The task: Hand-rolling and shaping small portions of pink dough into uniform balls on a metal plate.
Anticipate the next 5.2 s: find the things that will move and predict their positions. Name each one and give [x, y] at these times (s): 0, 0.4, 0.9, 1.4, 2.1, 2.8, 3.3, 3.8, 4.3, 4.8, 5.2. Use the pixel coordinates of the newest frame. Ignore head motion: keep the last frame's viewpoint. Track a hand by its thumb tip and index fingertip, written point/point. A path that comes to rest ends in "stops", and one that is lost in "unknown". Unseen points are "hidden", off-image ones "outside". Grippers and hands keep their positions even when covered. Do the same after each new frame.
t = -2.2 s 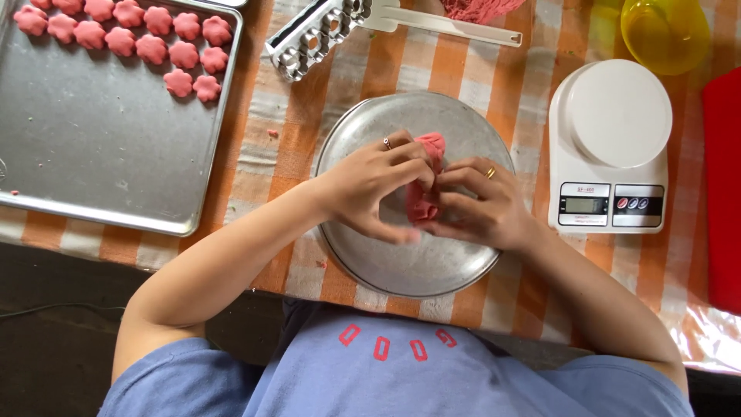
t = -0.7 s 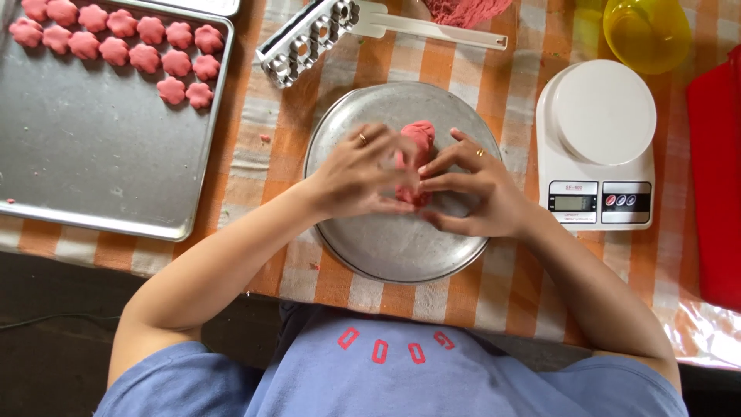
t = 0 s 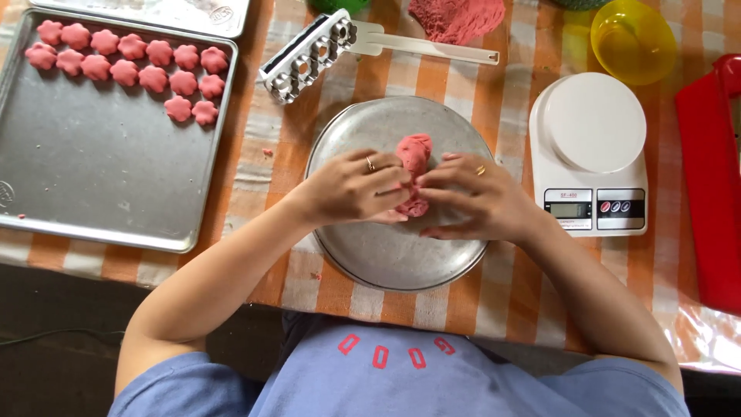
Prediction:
pink dough portion: [413, 174] [413, 166] [411, 165] [413, 161] [413, 152] [415, 168] [409, 173] [406, 170] [419, 158] [411, 172] [415, 171]
round metal plate: [403, 193] [403, 193] [403, 193] [403, 193] [393, 182] [394, 201] [392, 204] [392, 204] [399, 194] [399, 215] [399, 221]
left hand: [411, 209]/[399, 194] [417, 201]/[411, 201] [415, 196]/[412, 183] [415, 191]/[406, 180] [407, 179]/[411, 171] [410, 194]/[406, 177] [412, 201]/[408, 175] [410, 197]/[403, 172] [421, 205]/[407, 160] [416, 184]/[412, 177] [408, 188]/[405, 171]
right hand: [419, 228]/[420, 198] [423, 203]/[420, 195] [418, 194]/[419, 182] [414, 189]/[417, 166] [420, 183]/[419, 160] [418, 194]/[419, 173] [416, 199]/[420, 181] [424, 185]/[421, 176] [415, 181]/[422, 155] [412, 196]/[413, 166] [413, 188]/[416, 159]

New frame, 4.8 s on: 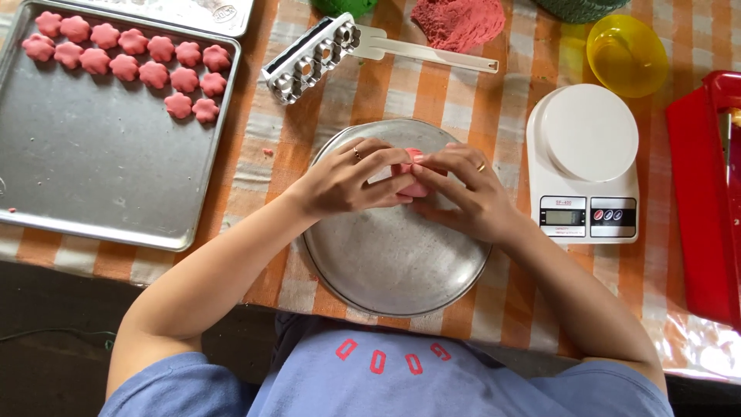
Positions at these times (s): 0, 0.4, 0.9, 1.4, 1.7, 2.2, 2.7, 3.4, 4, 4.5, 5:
pink dough portion: [410, 174] [413, 173] [404, 170] [411, 166] [411, 163] [417, 148] [410, 187] [425, 187] [420, 186] [403, 186] [408, 203]
left hand: [415, 186]/[412, 179] [406, 190]/[404, 173] [404, 183]/[402, 158] [407, 175]/[404, 150] [408, 163]/[398, 146] [406, 180]/[422, 135] [407, 200]/[416, 154] [410, 208]/[416, 166] [407, 201]/[415, 174] [405, 206]/[414, 165] [421, 215]/[423, 182]
right hand: [410, 197]/[412, 168] [411, 190]/[414, 162] [407, 188]/[408, 167] [411, 183]/[416, 152] [414, 170]/[413, 147] [437, 141]/[419, 136] [409, 211]/[413, 189] [413, 209]/[420, 155] [413, 196]/[413, 173] [421, 211]/[428, 152] [411, 214]/[410, 157]

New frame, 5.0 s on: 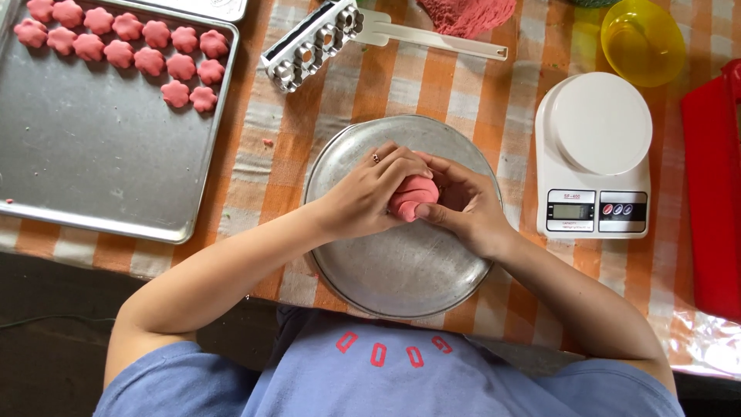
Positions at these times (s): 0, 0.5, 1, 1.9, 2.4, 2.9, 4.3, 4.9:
pink dough portion: [413, 197] [419, 197] [420, 201] [423, 207] [409, 181] stops
round metal plate: [403, 215] [403, 215] [403, 215] [403, 215] [412, 213] [416, 211] [418, 224] [421, 227]
left hand: [426, 210]/[429, 176] [427, 203]/[432, 181] [422, 203]/[427, 181] [425, 213]/[423, 192] [426, 216]/[408, 158] [426, 206]/[426, 155] [406, 173]/[409, 167] [417, 216]/[412, 155]
right hand: [417, 209]/[416, 150] [416, 198]/[416, 156] [416, 202]/[412, 163] [414, 205]/[405, 169] [418, 213]/[429, 160] [423, 185]/[425, 172] [416, 189]/[427, 164] [416, 193]/[422, 167]

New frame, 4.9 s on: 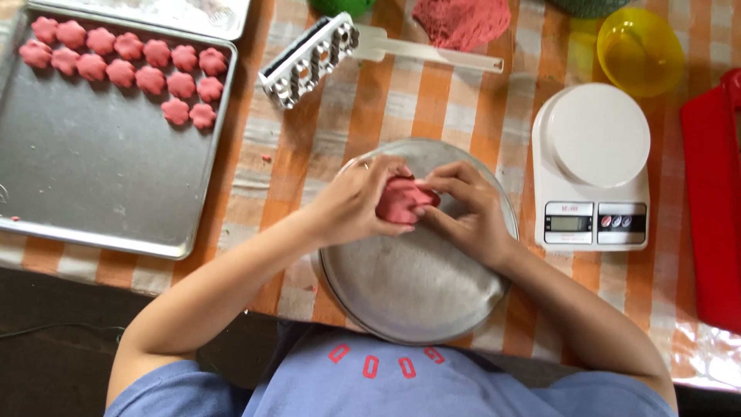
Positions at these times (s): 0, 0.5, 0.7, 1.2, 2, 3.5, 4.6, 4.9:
left hand: [413, 232]/[407, 172] [401, 223]/[411, 162] [397, 233]/[415, 165] [386, 235]/[404, 184] [403, 220]/[410, 187] [389, 186]/[390, 195] [379, 245]/[404, 179] [388, 229]/[404, 190]
right hand: [412, 209]/[417, 183] [420, 208]/[425, 190] [404, 229]/[419, 178] [390, 222]/[409, 193] [399, 234]/[416, 193] [403, 227]/[414, 199] [398, 239]/[415, 199] [399, 229]/[411, 196]

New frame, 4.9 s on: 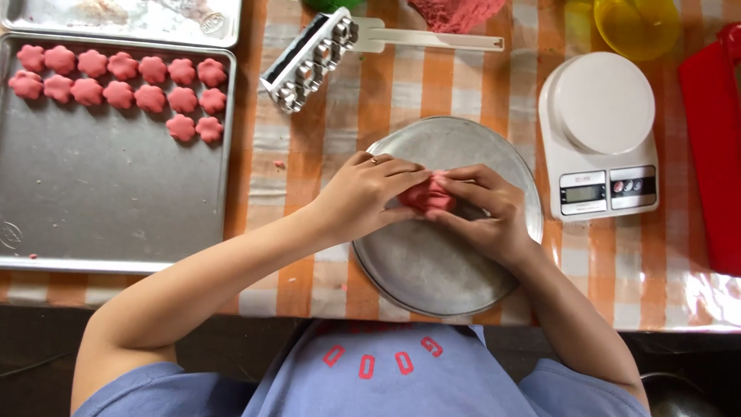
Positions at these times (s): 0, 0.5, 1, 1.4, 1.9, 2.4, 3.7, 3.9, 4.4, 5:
pink dough portion: [427, 196] [434, 193] [429, 196] [426, 195] [427, 201] [426, 210] [424, 205] [422, 205] [425, 210] [433, 214]
left hand: [413, 215]/[426, 174] [413, 215]/[429, 175] [420, 210]/[418, 195] [421, 204]/[418, 191] [427, 224]/[430, 179] [424, 227]/[431, 188] [423, 227]/[420, 187] [423, 226]/[420, 187] [420, 230]/[425, 196] [419, 235]/[429, 188]
right hand: [426, 213]/[436, 178] [425, 210]/[438, 169] [429, 203]/[428, 194] [436, 204]/[439, 197] [432, 241]/[440, 184] [421, 215]/[423, 204] [433, 213]/[433, 190] [434, 212]/[436, 196] [426, 222]/[428, 209] [456, 214]/[463, 159]

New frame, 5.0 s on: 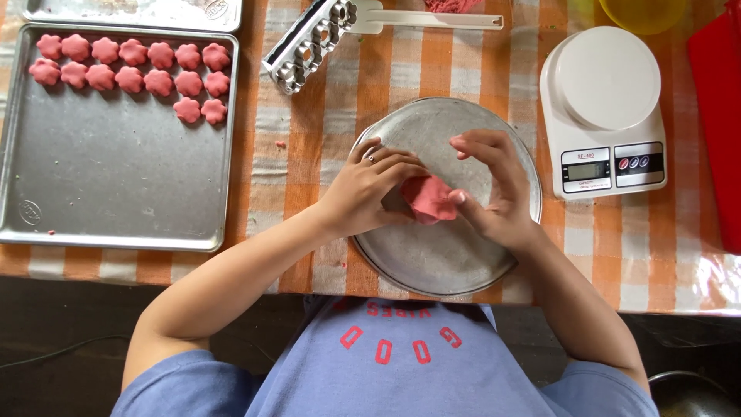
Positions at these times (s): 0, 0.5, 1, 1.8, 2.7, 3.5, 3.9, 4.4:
pink dough portion: [430, 198] [420, 184] [420, 191] [416, 191] [411, 177] [417, 185] [420, 191] [418, 194]
left hand: [416, 220]/[424, 172] [423, 204]/[418, 164] [414, 194]/[410, 190] [416, 211]/[409, 167] [417, 201]/[411, 155] [422, 212]/[419, 161] [416, 215]/[406, 172] [418, 216]/[407, 167]
right hand: [448, 193]/[454, 140] [420, 207]/[428, 174] [424, 195]/[428, 190] [414, 208]/[416, 181] [432, 186]/[432, 170] [431, 196]/[435, 164] [422, 210]/[419, 160] [423, 203]/[408, 169]

